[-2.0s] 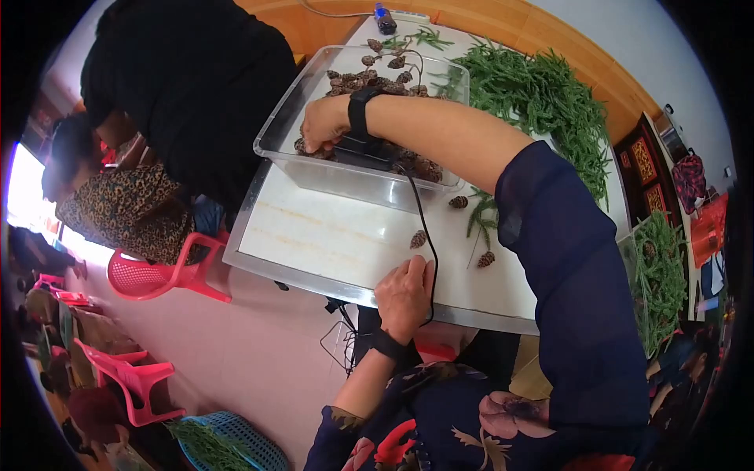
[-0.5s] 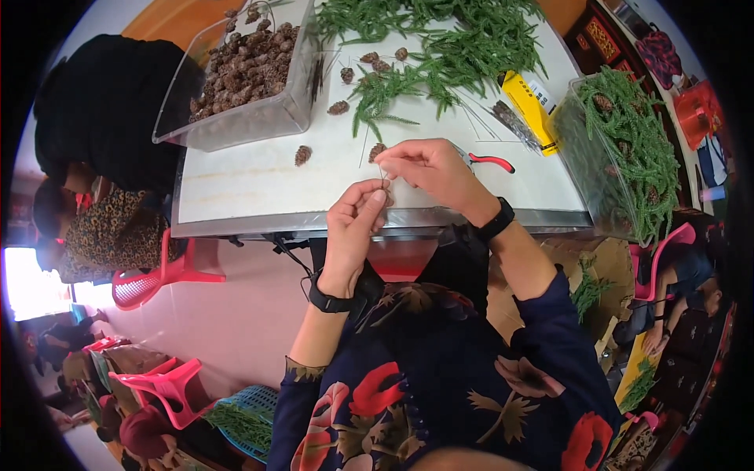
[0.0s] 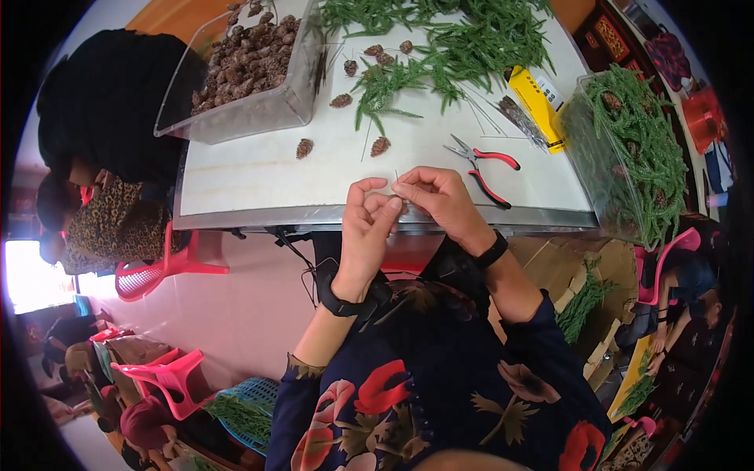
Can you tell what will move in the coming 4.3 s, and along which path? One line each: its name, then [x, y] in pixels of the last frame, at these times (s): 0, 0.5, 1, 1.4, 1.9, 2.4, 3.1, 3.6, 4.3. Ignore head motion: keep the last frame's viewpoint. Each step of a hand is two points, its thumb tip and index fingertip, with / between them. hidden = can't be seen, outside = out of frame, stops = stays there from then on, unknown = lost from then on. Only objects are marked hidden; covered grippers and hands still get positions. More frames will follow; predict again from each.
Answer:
brown pine cone with wire: hidden [416, 203] [404, 197] [409, 197] [405, 201] [426, 203] [422, 216] [423, 210] [457, 219]
left hand: [397, 200]/[387, 184] [378, 188]/[377, 183] [409, 203]/[401, 197] [413, 204]/[404, 193] [412, 204]/[402, 194] [427, 205]/[422, 201] [418, 188]/[419, 183] [408, 184]/[411, 187] [359, 87]/[349, 80]
right hand: [398, 187]/[393, 189] [422, 182]/[415, 188] [423, 185]/[412, 184] [414, 183]/[407, 182] [415, 189]/[409, 191] [429, 185]/[421, 179] [423, 197]/[427, 154] [423, 188]/[431, 156] [457, 198]/[451, 201]

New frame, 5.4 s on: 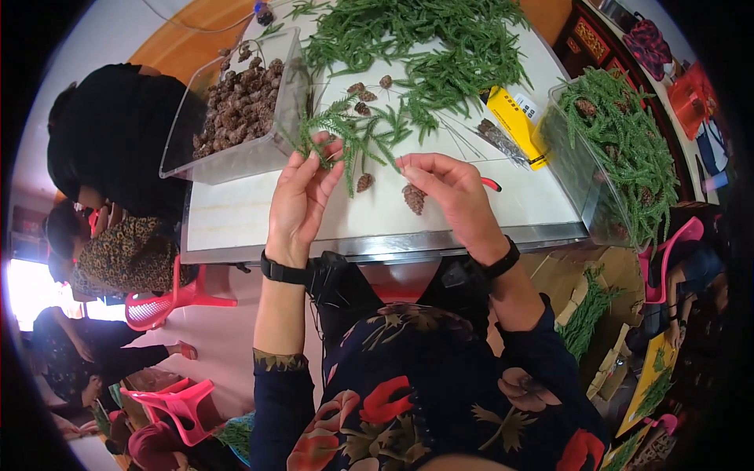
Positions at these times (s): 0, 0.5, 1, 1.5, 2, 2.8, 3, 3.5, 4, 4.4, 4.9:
brown pine cone with wire: [413, 198] [393, 220] [406, 236] [430, 231] [402, 241] [425, 253] [423, 265] [433, 253] [421, 249] [426, 245] [434, 239]
green artificial pine sprig: [330, 132] [364, 201] [382, 230] [360, 221] [372, 216] [401, 214] [405, 218] [398, 232] [395, 236] [404, 221] [412, 213]
left hand: [314, 150]/[323, 135] [354, 206]/[332, 160] [344, 219]/[359, 208] [335, 213]/[336, 208] [351, 205]/[343, 185] [370, 217]/[373, 211] [372, 210]/[382, 211] [379, 213]/[384, 221] [378, 239]/[381, 203] [371, 226]/[374, 207] [387, 230]/[392, 220]
right hand: [410, 172]/[401, 175] [383, 204]/[380, 209] [395, 207]/[381, 218] [432, 197]/[413, 205] [395, 223]/[387, 230] [429, 235]/[423, 235] [424, 250]/[419, 249] [427, 239]/[425, 238] [417, 241]/[414, 241] [419, 226]/[420, 222] [434, 217]/[424, 218]

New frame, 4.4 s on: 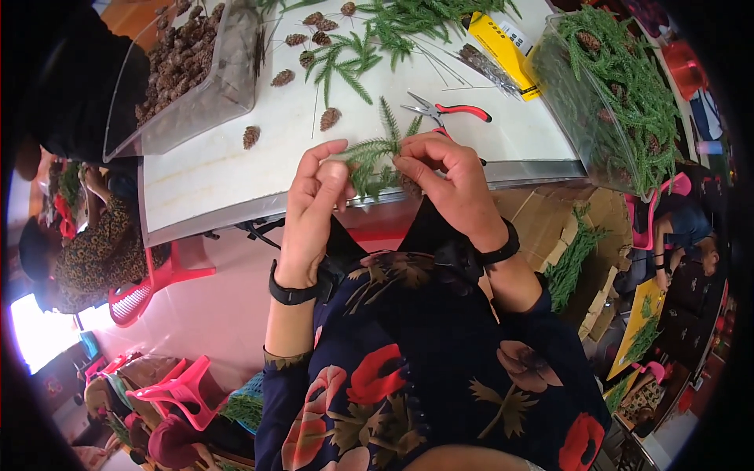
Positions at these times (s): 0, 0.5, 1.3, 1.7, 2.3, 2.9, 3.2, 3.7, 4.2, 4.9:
brown pine cone with wire: [410, 186] [417, 178] hidden hidden hidden [417, 186] [404, 180] [389, 193] [405, 214] hidden
green artificial pine sprig: [381, 160] [390, 149] [389, 146] [397, 153] [381, 163] [416, 161] [408, 157] [388, 169] [397, 198] [408, 205]
left hand: [342, 169]/[344, 146] [361, 172]/[366, 160] [375, 168]/[374, 156] [378, 164]/[383, 160] [346, 164]/[355, 159] [384, 171]/[390, 168] [376, 167]/[384, 166] [376, 177]/[373, 173] [394, 197]/[394, 192] [398, 201]/[400, 195]
right hand: [400, 165]/[400, 159] [416, 153]/[404, 154] [407, 172]/[409, 167] [412, 169]/[413, 164] [385, 189]/[393, 175] [416, 193]/[425, 171] [408, 192]/[417, 168] [407, 195]/[417, 174] [404, 184]/[395, 160] [407, 184]/[402, 181]

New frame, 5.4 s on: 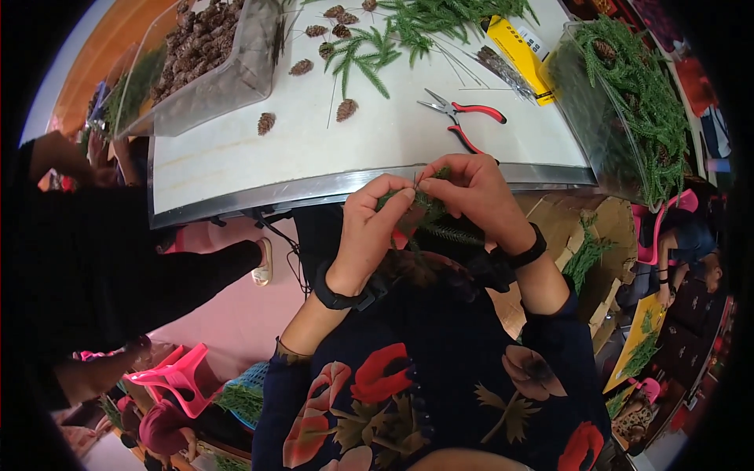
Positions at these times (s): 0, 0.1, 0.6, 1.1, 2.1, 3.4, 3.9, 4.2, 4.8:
green artificial pine sprig: [426, 214] [423, 218] [418, 226] [420, 229] [424, 239] [414, 237] [415, 244] [416, 250] [415, 252]
left hand: [409, 191]/[415, 190] [406, 189]/[413, 189] [405, 188]/[415, 185] [423, 185]/[430, 189] [427, 195]/[432, 200] [415, 195]/[420, 197] [413, 200]/[420, 206] [418, 208]/[423, 214] [416, 205]/[419, 213]
right hand: [425, 186]/[418, 183] [424, 190]/[418, 184] [424, 179]/[413, 171] [437, 180]/[428, 173] [444, 190]/[440, 184] [433, 182]/[424, 180] [436, 191]/[419, 184] [449, 196]/[431, 193] [443, 198]/[427, 192]

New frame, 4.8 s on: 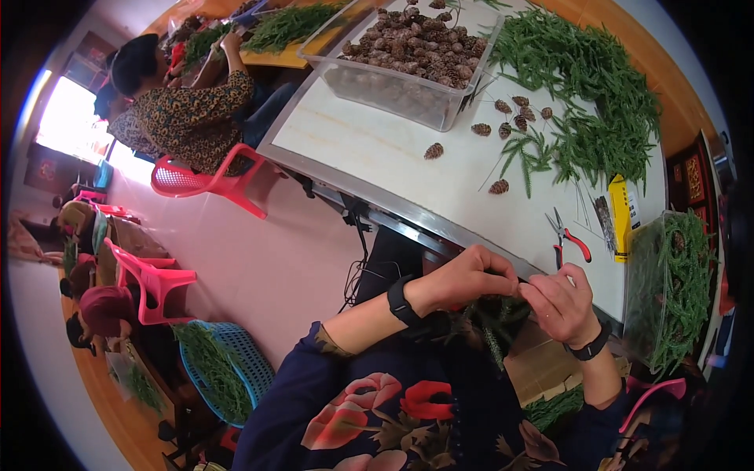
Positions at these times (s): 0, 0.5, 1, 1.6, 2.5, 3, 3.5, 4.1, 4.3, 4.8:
green artificial pine sprig: [494, 320] [496, 322] [488, 326] [485, 307] [470, 268] [474, 266] [482, 259] [488, 262] [492, 265] [494, 265]
red-handled pliers: [563, 235] [563, 235] [563, 235] [563, 235] [555, 241] [511, 252] [511, 249] [514, 252] stops
left hand: [516, 287]/[512, 295] [516, 289]/[508, 283] [516, 297]/[515, 305] [493, 285]/[493, 284] [468, 237]/[475, 233] [471, 240]/[477, 237] [473, 239]/[478, 232] [477, 242]/[478, 233] [480, 246]/[483, 237] [484, 245]/[486, 238]
right hand: [533, 292]/[530, 283] [530, 297]/[527, 285] [538, 304]/[526, 295] [528, 280]/[538, 259] [549, 261]/[555, 242] [520, 273]/[520, 252] [522, 270]/[524, 250] [521, 273]/[527, 253] [523, 272]/[528, 256] [519, 270]/[521, 258]

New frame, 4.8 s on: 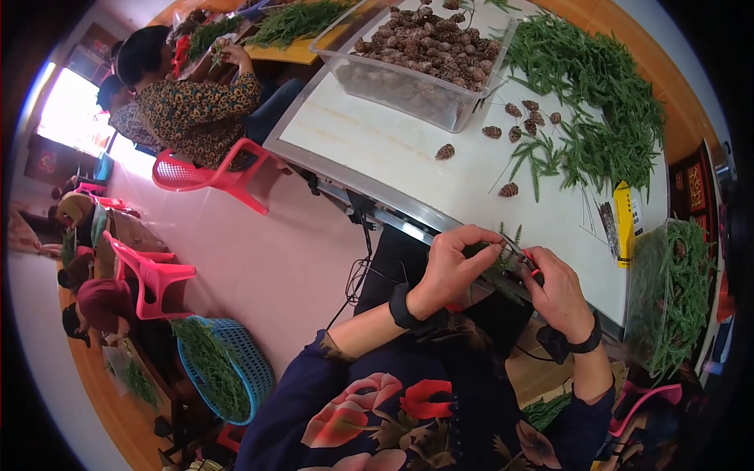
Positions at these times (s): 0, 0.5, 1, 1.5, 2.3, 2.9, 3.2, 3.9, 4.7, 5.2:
green artificial pine sprig: [503, 267] [503, 270] [501, 273] [501, 277] [491, 299] [499, 286] [499, 288] [498, 289] [500, 286] [481, 268]
left hand: [494, 247]/[496, 241] [494, 252]/[495, 245] [493, 254]/[494, 249] [494, 256]/[496, 253] [499, 267]/[505, 267] [499, 260]/[504, 261] [502, 261]/[506, 263] [501, 262]/[506, 264] [499, 263]/[503, 263] [478, 243]/[484, 239]
right hand: [527, 273]/[529, 261] [526, 275]/[535, 268] [523, 275]/[537, 270] [522, 277]/[537, 274] [524, 278]/[533, 265] [525, 275]/[536, 267] [526, 277]/[537, 269] [524, 279]/[536, 271] [526, 280]/[534, 273] [525, 264]/[534, 253]

